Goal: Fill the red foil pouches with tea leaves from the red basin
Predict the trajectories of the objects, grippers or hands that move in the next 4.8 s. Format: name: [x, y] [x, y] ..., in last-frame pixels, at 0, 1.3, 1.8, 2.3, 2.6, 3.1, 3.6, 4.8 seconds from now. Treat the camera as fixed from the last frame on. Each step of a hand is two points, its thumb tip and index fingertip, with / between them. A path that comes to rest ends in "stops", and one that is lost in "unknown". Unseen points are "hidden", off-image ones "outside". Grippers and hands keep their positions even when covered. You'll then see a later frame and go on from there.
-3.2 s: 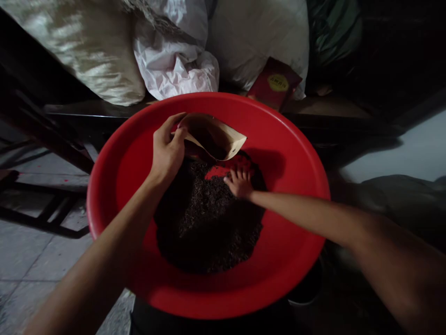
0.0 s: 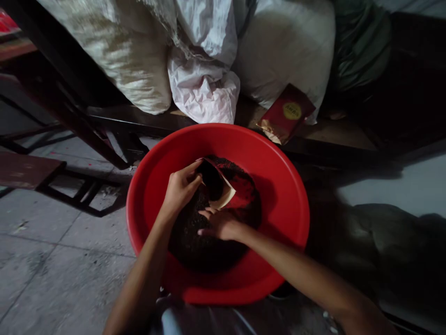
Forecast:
red foil pouch: [216, 184] [223, 184] [216, 178] [216, 181] [218, 176] [221, 175] [221, 175] [216, 173]
left hand: [203, 176]/[203, 161] [215, 187]/[214, 168] [207, 190]/[210, 171] [196, 186]/[200, 173] [192, 179]/[195, 170] [207, 230]/[204, 203] [214, 227]/[221, 209] unknown

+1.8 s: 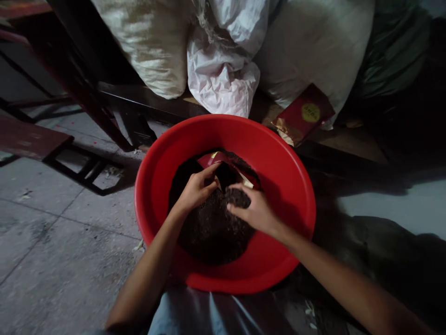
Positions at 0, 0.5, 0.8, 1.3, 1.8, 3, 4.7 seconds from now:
left hand: [217, 182]/[221, 163] [206, 177]/[211, 164] [204, 169]/[207, 160] [208, 221]/[207, 194] [221, 219]/[228, 202] unknown
right hand: [227, 205]/[225, 189] [245, 181]/[245, 195] [253, 173]/[247, 184] [253, 175]/[252, 189] [251, 176]/[254, 192] [243, 179]/[235, 188] [244, 178]/[237, 188]

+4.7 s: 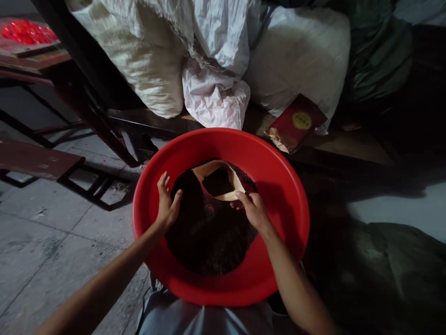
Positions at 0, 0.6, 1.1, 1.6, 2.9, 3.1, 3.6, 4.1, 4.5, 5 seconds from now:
red foil pouch: [218, 183] [215, 184] [218, 183] [231, 183] [223, 181] [223, 182] [217, 192] [221, 188] [214, 184] [224, 190]
left hand: [180, 186]/[169, 170] [225, 243]/[220, 215] [214, 227]/[216, 210] [228, 196]/[237, 173] [216, 188]/[221, 187] [208, 203]/[214, 195] [207, 202]/[213, 199] [210, 203]/[217, 199] [213, 202]/[219, 197] [213, 198]/[219, 196]
right hand: [236, 190]/[231, 200] [231, 192]/[228, 203] [234, 192]/[233, 203] [238, 193]/[234, 202] [241, 189]/[243, 201] [250, 189]/[240, 201] [206, 233]/[208, 225] [207, 225]/[203, 221] [219, 202]/[210, 196] [206, 232]/[211, 223]

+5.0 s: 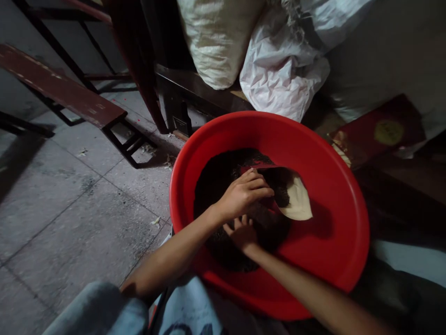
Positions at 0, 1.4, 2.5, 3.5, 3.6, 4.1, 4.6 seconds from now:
red foil pouch: [282, 194] [284, 185] [295, 215] [289, 215] [289, 215] [280, 208] [342, 217]
left hand: [265, 198]/[272, 198] [254, 189]/[266, 194] [266, 189]/[267, 187] [251, 194]/[259, 200] [247, 193]/[257, 197] [255, 188]/[255, 184] [348, 210]/[335, 202]
right hand: [229, 222]/[235, 215] [277, 229]/[278, 212] unknown

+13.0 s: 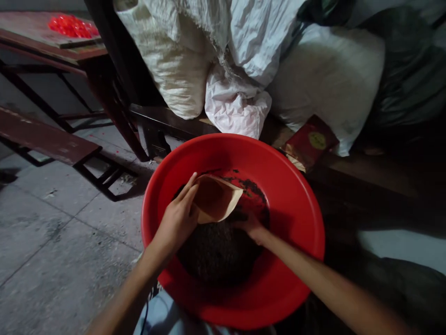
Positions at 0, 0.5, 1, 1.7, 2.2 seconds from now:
red foil pouch: [215, 199] [237, 184] [218, 177] [220, 175] [220, 185]
left hand: [192, 204]/[203, 181] [227, 192]/[239, 168] [199, 189]/[207, 163] [201, 192]/[214, 166] [206, 197]/[220, 170]
right hand: [232, 224]/[230, 218] [247, 172]/[253, 155] [253, 197]/[252, 190] [202, 257]/[197, 240] [224, 196]/[222, 178]

